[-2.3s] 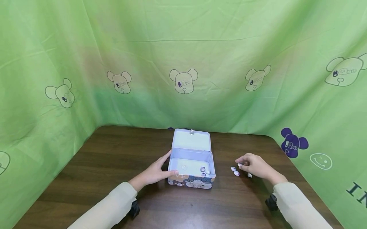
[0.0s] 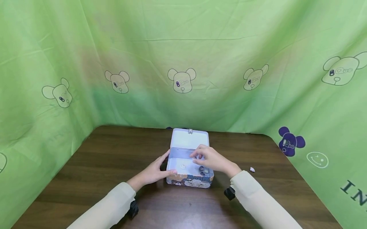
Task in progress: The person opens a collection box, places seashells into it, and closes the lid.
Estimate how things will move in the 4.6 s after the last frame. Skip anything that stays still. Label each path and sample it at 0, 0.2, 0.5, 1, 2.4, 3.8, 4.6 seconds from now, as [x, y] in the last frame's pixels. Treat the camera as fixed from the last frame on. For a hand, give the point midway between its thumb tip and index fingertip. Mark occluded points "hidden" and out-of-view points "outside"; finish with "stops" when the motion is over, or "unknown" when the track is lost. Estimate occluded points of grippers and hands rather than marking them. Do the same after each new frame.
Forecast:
small white and purple seashell: [235, 172] [235, 172] [235, 172] [235, 172] [234, 172] [235, 173] [215, 157]
right hand: [202, 159] [202, 160] [202, 161] [211, 157] [242, 171] [242, 172] [223, 156]

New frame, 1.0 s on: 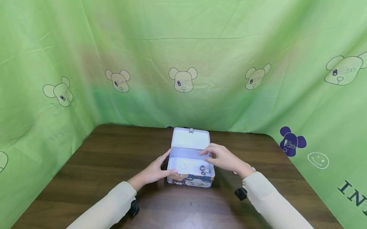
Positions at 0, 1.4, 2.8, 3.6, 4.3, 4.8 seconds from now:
small white and purple seashell: [236, 172] [235, 172] [236, 172] [215, 157] [200, 158] [193, 163]
right hand: [212, 157] [242, 171] [243, 172] [224, 156] [208, 159] [207, 159]

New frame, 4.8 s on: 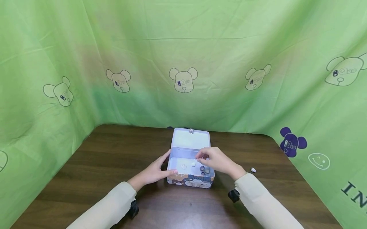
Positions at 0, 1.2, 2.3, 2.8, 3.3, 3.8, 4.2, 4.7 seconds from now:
small white and purple seashell: [232, 169] [232, 169] [231, 170] [230, 166] [220, 160] [205, 157] [198, 160] [196, 163]
right hand: [207, 160] [236, 161] [240, 171] [238, 166] [229, 160] [215, 158] [207, 160] [205, 164]

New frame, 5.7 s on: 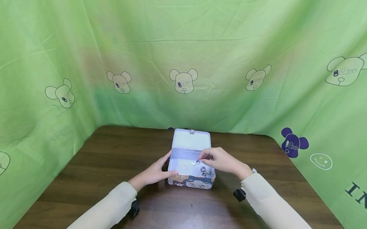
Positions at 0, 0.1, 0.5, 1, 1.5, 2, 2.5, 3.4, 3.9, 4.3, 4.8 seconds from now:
small white and purple seashell: [249, 175] [249, 175] [249, 175] [249, 175] [249, 175] [249, 174] [249, 174] [223, 164] [209, 158] [202, 160] [196, 163]
right hand: [210, 161] [213, 160] [226, 160] [239, 163] [252, 172] [256, 175] [256, 175] [232, 164] [217, 159] [211, 160] [207, 163]

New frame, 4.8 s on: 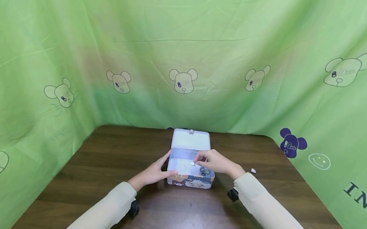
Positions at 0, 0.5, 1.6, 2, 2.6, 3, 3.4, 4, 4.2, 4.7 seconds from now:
small white and purple seashell: [196, 163] [192, 171] stops
small white and purple seashell: [253, 170] [253, 170] [253, 170] [253, 170] [253, 170] [253, 170] [253, 170] [244, 164] [238, 161] [222, 158]
right hand: [206, 163] [206, 163] [228, 159] [244, 160] [258, 167] [260, 170] [261, 170] [251, 165] [245, 162] [230, 158]

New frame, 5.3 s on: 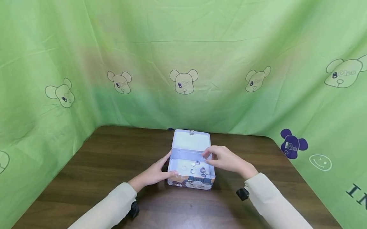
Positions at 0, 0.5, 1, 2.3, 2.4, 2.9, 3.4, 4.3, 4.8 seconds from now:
small white and purple seashell: [205, 160] [200, 163] [199, 165] hidden hidden hidden hidden hidden hidden
left hand: [184, 160] [184, 160] [184, 160] [178, 147] [179, 146] [182, 143] stops
right hand: [214, 159] [209, 162] [208, 163] [222, 152] stops

